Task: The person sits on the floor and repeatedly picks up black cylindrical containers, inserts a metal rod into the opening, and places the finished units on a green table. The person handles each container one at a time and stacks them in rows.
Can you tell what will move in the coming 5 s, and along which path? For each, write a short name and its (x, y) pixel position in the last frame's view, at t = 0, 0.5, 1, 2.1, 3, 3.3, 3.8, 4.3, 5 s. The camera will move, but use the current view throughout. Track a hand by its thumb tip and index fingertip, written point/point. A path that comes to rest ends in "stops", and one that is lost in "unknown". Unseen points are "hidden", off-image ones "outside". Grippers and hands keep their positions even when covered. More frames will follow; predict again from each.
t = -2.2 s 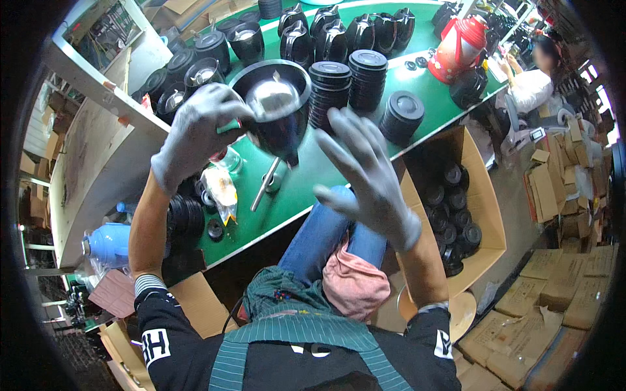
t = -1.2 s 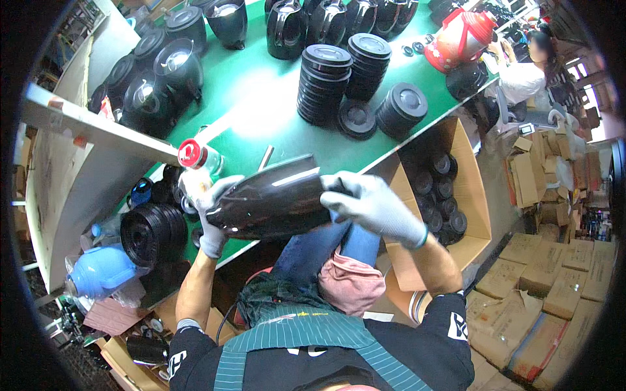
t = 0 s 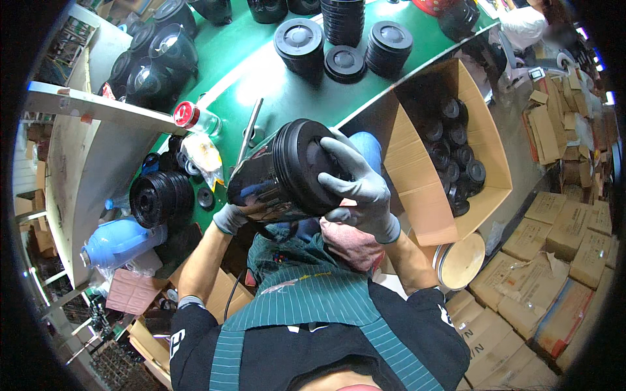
black thermos jug: (274, 178) (297, 207) (300, 212) (287, 199) (280, 215) (261, 212) (270, 216) (337, 204) (326, 241)
round black base cap: (315, 166) (362, 220) (369, 244) (339, 226) (348, 216) (328, 223) (347, 234) (401, 197) (352, 214)
metal T-handle wrench: (250, 132) (250, 132) (250, 132) (250, 132) (250, 132) (250, 132) (250, 132) (250, 132) (317, 142)
left hand: (264, 186)/(277, 173) (244, 198)/(267, 193) (277, 209)/(290, 187) (263, 207)/(268, 175) (235, 218)/(242, 197) (226, 207)/(232, 186) (229, 202)/(240, 183) (298, 220)/(297, 189) (302, 161)/(308, 134)
right hand: (324, 224)/(314, 179) (354, 235)/(355, 168) (365, 271)/(368, 211) (329, 263)/(345, 165) (337, 196)/(320, 168) (343, 242)/(350, 188) (355, 232)/(342, 190) (411, 195)/(386, 162) (409, 196)/(382, 165)

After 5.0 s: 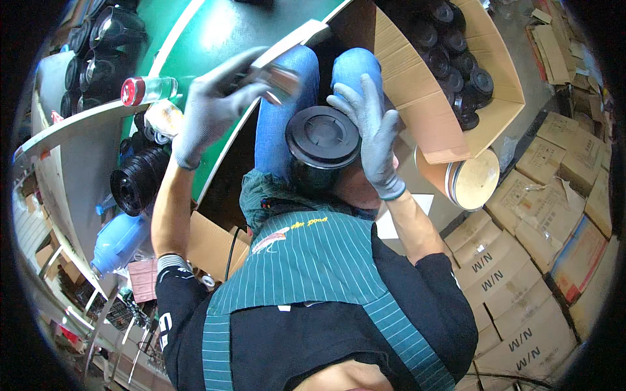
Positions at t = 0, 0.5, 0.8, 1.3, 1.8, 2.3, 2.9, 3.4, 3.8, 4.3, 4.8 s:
black thermos jug: (317, 164) (317, 164) (317, 164) (317, 164) (317, 164) (317, 164) (317, 164) (313, 117) (276, 93) outside outside
round black base cap: (323, 136) (323, 136) (321, 170) (329, 169) (312, 168) (303, 158) (316, 156) (340, 90) (316, 33) outside hidden
metal T-handle wrench: (269, 66) (347, 119) (325, 154) (326, 129) (313, 146) (329, 153) (241, 60) (222, 68) stops
left hand: (258, 93)/(259, 61) (347, 165)/(327, 112) (308, 119)/(307, 93) (360, 205)/(341, 136) (318, 69)/(337, 98) (411, 110)/(393, 136) (229, 53)/(246, 52) (223, 89)/(202, 71) (267, 162)/(226, 119) outside unknown
right hand: (400, 111)/(362, 77) (339, 68)/(309, 62) (376, 124)/(343, 108) (312, 75)/(278, 76) (359, 214)/(352, 211) (290, 236)/(297, 221) (337, 196)/(355, 122) (333, 159)/(348, 89) (312, 37)/(303, 29) (324, 35)/(286, 52) (345, 53)/(300, 65)

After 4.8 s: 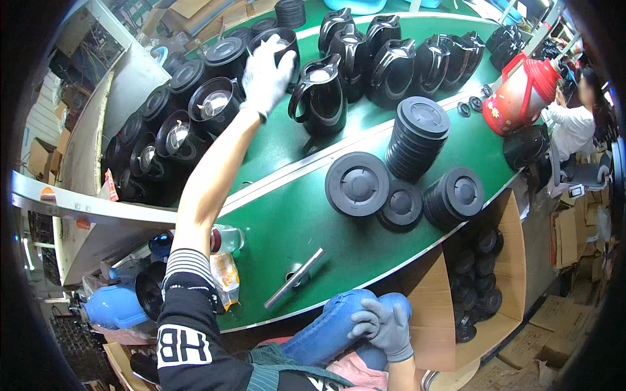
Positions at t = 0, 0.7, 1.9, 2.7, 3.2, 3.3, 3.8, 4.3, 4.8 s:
black thermos jug: (275, 57) (233, 167) (266, 290) (284, 349) (292, 370) (297, 367) (284, 381) (290, 385) (318, 389)
round black base cap: (357, 183) (357, 183) (352, 180) (334, 390) outside outside outside outside outside
left hand: (294, 62)/(282, 42) (191, 209)/(198, 194) (262, 315)/(263, 294) (271, 345)/(285, 324) (271, 361)/(287, 343) (266, 353)/(276, 331) (255, 382)/(271, 371) outside/(285, 386) (276, 380)/(300, 376)
right hand: (401, 303)/(363, 302) (330, 333)/(340, 295) (334, 198)/(353, 146) outside/(334, 376) outside outside/(355, 379) (366, 390)/(342, 355) (334, 390)/(321, 360) (386, 383)/(365, 360)

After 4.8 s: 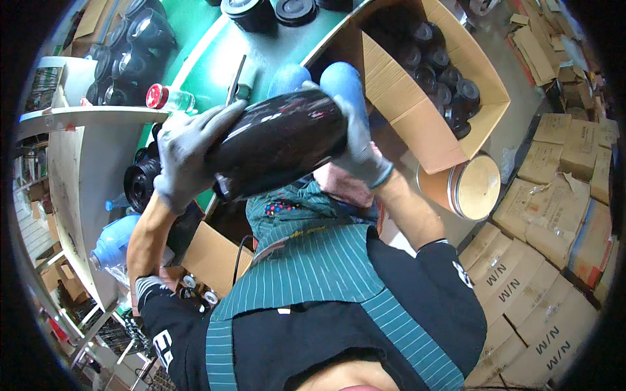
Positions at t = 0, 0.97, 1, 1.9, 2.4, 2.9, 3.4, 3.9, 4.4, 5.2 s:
black thermos jug: (277, 143) (308, 165) (308, 165) (308, 165) (308, 165) (308, 165) (315, 88) (167, 23) outside outside
black thermos jug: hidden hidden hidden hidden hidden hidden hidden (145, 1) (145, 1) outside
round black base cap: (338, 122) (317, 140) (317, 140) (305, 153) (303, 152) (311, 145) (356, 49) outside hidden hidden
metal T-handle wrench: (237, 84) (315, 118) (317, 118) (300, 128) (308, 134) (254, 71) (231, 90) stops
left hand: (229, 148)/(234, 106) (300, 132)/(309, 99) (304, 134)/(313, 98) (311, 83)/(332, 75) (376, 84)/(384, 118) (241, 64)/(244, 65) (244, 103)/(218, 83) (173, 47)/(144, 40) outside outside
right hand: (342, 101)/(306, 91) (370, 77)/(332, 77) (365, 74)/(328, 77) (337, 211)/(343, 201) (271, 224)/(282, 209) (340, 165)/(348, 108) (365, 81)/(366, 52) (260, 42)/(244, 55) (276, 76)/(252, 91) (268, 60)/(245, 70)

